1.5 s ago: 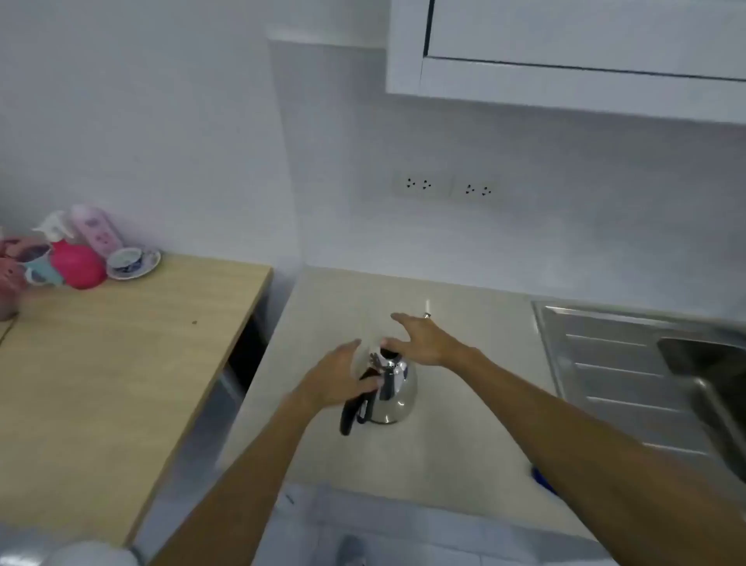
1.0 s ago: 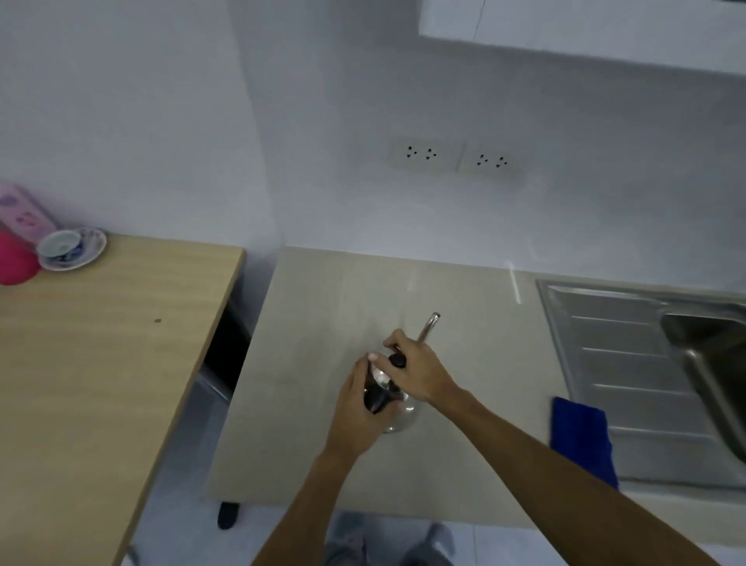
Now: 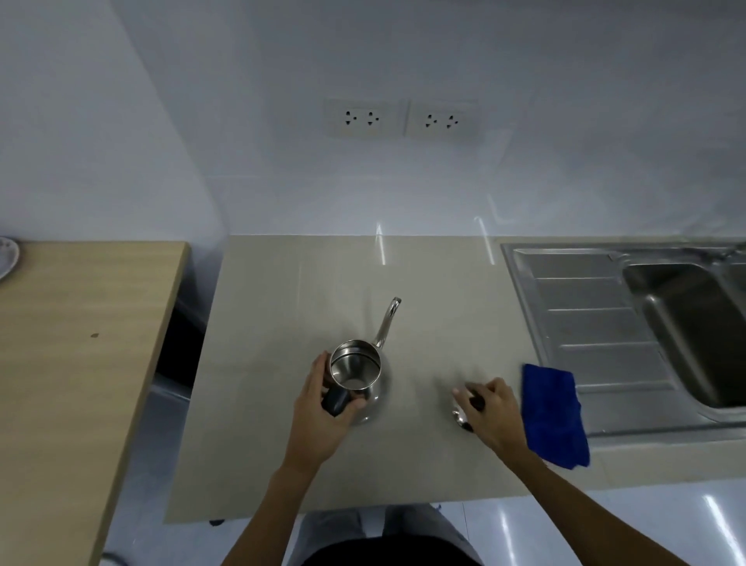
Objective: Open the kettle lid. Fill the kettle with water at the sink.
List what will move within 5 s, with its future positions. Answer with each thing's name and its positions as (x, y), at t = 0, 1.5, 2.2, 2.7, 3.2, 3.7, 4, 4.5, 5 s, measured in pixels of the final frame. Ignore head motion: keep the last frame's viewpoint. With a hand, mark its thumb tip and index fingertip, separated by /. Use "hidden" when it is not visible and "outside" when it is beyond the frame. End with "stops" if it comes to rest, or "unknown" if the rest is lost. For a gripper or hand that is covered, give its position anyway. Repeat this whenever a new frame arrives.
stainless steel gooseneck kettle with black handle: (358, 382) (358, 383) (436, 382) outside outside outside outside outside outside
round steel kettle lid with black knob: (467, 411) hidden (467, 426) stops
left hand: (361, 404)/(329, 357) (340, 406)/(324, 406) (413, 405)/(396, 425) outside outside outside outside outside outside
right hand: (456, 390)/(468, 389) (385, 331)/(384, 342) (455, 341)/(451, 340) outside outside outside outside outside outside

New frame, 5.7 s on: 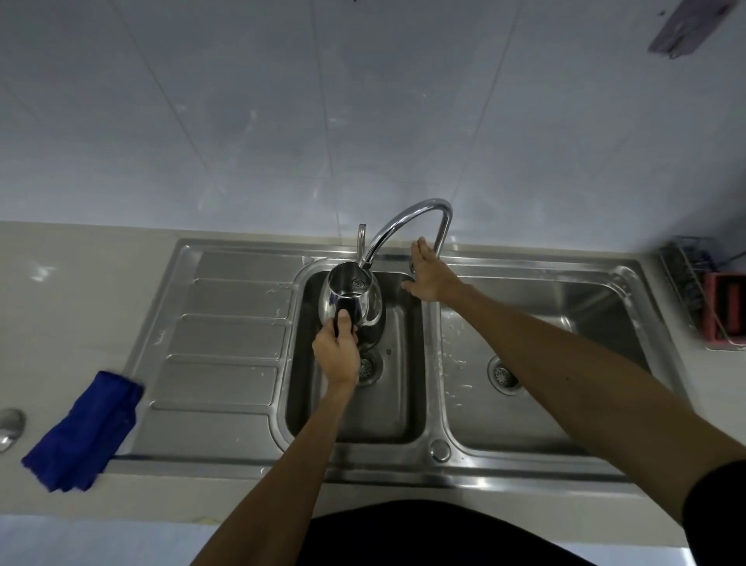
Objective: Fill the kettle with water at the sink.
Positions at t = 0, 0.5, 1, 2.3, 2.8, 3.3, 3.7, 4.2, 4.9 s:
stainless steel gooseneck kettle with black handle: (352, 302) (340, 299) (344, 300) (356, 307) (361, 310) (366, 312) (363, 312) (356, 312) (352, 316)
left hand: (343, 313)/(355, 328) (332, 310)/(345, 328) (336, 312)/(350, 326) (349, 319)/(362, 335) (353, 325)/(364, 342) (359, 327)/(369, 345) (359, 328)/(368, 347) (352, 328)/(362, 346) (348, 333)/(357, 351)
right hand: (402, 286)/(416, 243) (401, 278)/(412, 236) (398, 280)/(406, 264) (396, 310)/(368, 328) (402, 309)/(377, 325) (404, 310)/(375, 327) (405, 308)/(371, 323) (393, 306)/(361, 325) (387, 311)/(357, 330)

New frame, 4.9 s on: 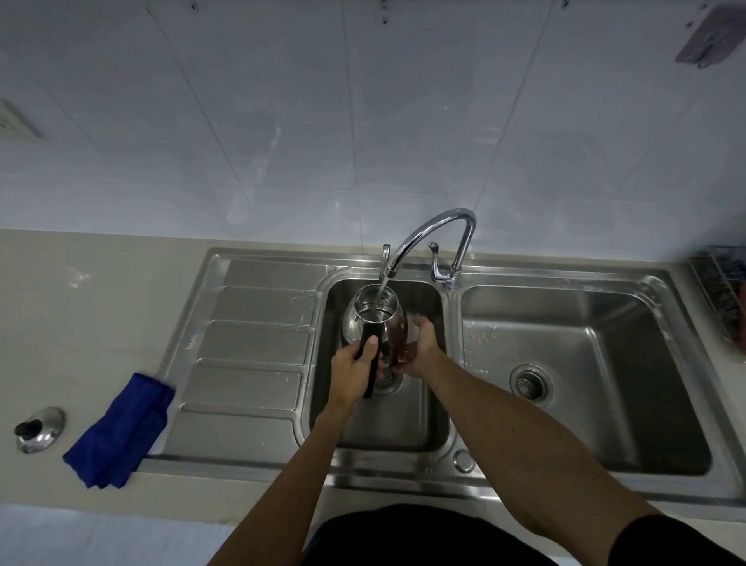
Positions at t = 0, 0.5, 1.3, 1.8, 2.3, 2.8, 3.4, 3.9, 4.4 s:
left hand: (372, 340)/(381, 358) (373, 337)/(380, 355) (375, 335)/(385, 352) (374, 338)/(384, 356) (375, 339)/(384, 357) (375, 339)/(383, 359) (374, 339)/(386, 356) (357, 323)/(373, 353) (350, 325)/(369, 352)

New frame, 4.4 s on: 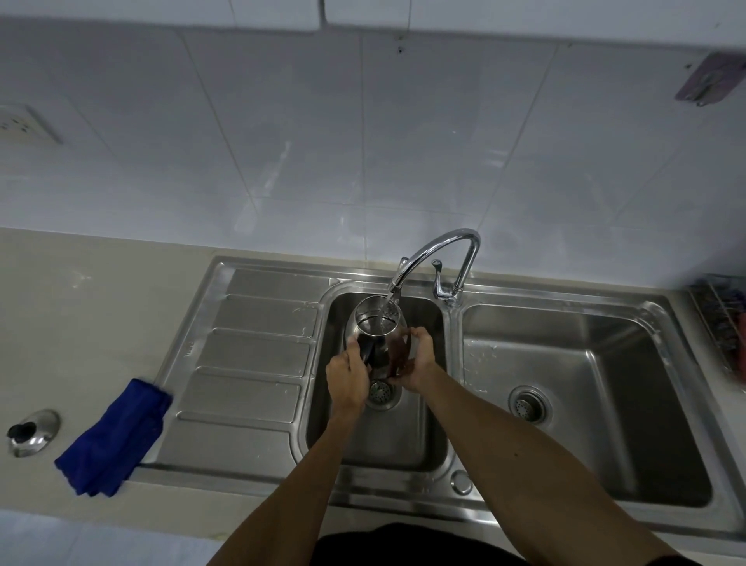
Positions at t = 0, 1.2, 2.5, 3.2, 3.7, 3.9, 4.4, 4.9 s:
stainless steel gooseneck kettle with black handle: (378, 336) (378, 330) (382, 324) (385, 324) (388, 330) (386, 343) (372, 385) (293, 411)
left hand: (353, 338)/(370, 367) (355, 333)/(372, 362) (355, 334)/(373, 360) (358, 331)/(377, 359) (359, 335)/(376, 365) (357, 345)/(373, 374) (332, 384)/(344, 427) (234, 406)/(237, 456)
right hand: (408, 328)/(386, 341) (408, 323)/(394, 332) (435, 290)/(438, 254) (432, 295)/(435, 266) (434, 295)/(435, 279) (412, 305)/(413, 297) (395, 345)/(398, 351) (335, 364)/(342, 368)

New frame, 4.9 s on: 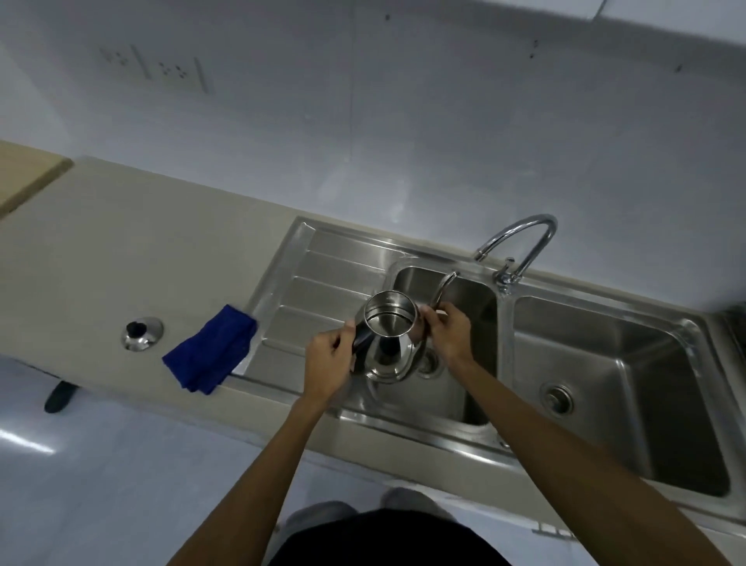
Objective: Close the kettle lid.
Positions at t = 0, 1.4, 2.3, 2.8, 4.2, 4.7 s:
stainless steel gooseneck kettle with black handle: (389, 338) (77, 254) (71, 245) (47, 235) (40, 236) (39, 236)
round steel kettle lid with black knob: (142, 334) (142, 334) (142, 334) (142, 334) (64, 222) (71, 228)
left hand: (349, 322)/(350, 360) (19, 234)/(16, 268) (16, 232)/(10, 256) (16, 234)/(15, 257) (7, 229)/(14, 262) (8, 231)/(9, 262)
right hand: (423, 309)/(426, 315) (129, 234)/(135, 237) (123, 229)/(132, 233) (131, 266)/(139, 266) (37, 213)/(42, 204) (47, 214)/(47, 208)

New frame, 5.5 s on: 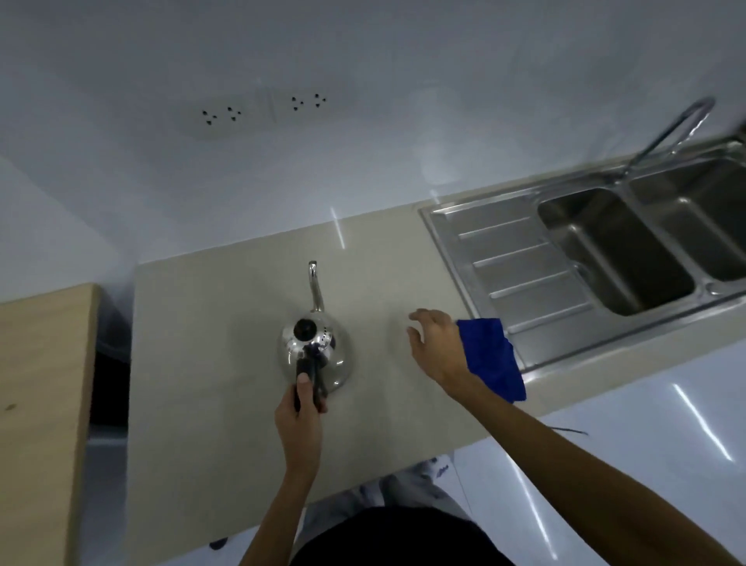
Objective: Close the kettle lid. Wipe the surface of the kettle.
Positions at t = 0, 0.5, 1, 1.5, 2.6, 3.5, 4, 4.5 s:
stainless steel gooseneck kettle with black handle: (314, 352) (325, 348) (331, 346) (333, 346) (320, 339) (319, 342) (322, 341) (333, 346)
blue cloth: (491, 358) (495, 349) (412, 326) (367, 316) (359, 303) (371, 313) (387, 320) (382, 326)
left hand: (301, 375)/(321, 399) (304, 374)/(309, 393) (320, 321)/(304, 310) (306, 322)/(310, 300) (305, 323)/(302, 299) (304, 309)/(297, 284) (318, 296)/(302, 269) (321, 299)/(312, 268)
right hand: (410, 330)/(413, 317) (467, 358)/(482, 340) (399, 335)/(401, 318) (346, 313)/(338, 311) (337, 313)/(330, 297) (344, 329)/(346, 310) (359, 337)/(356, 321) (355, 315)/(342, 315)

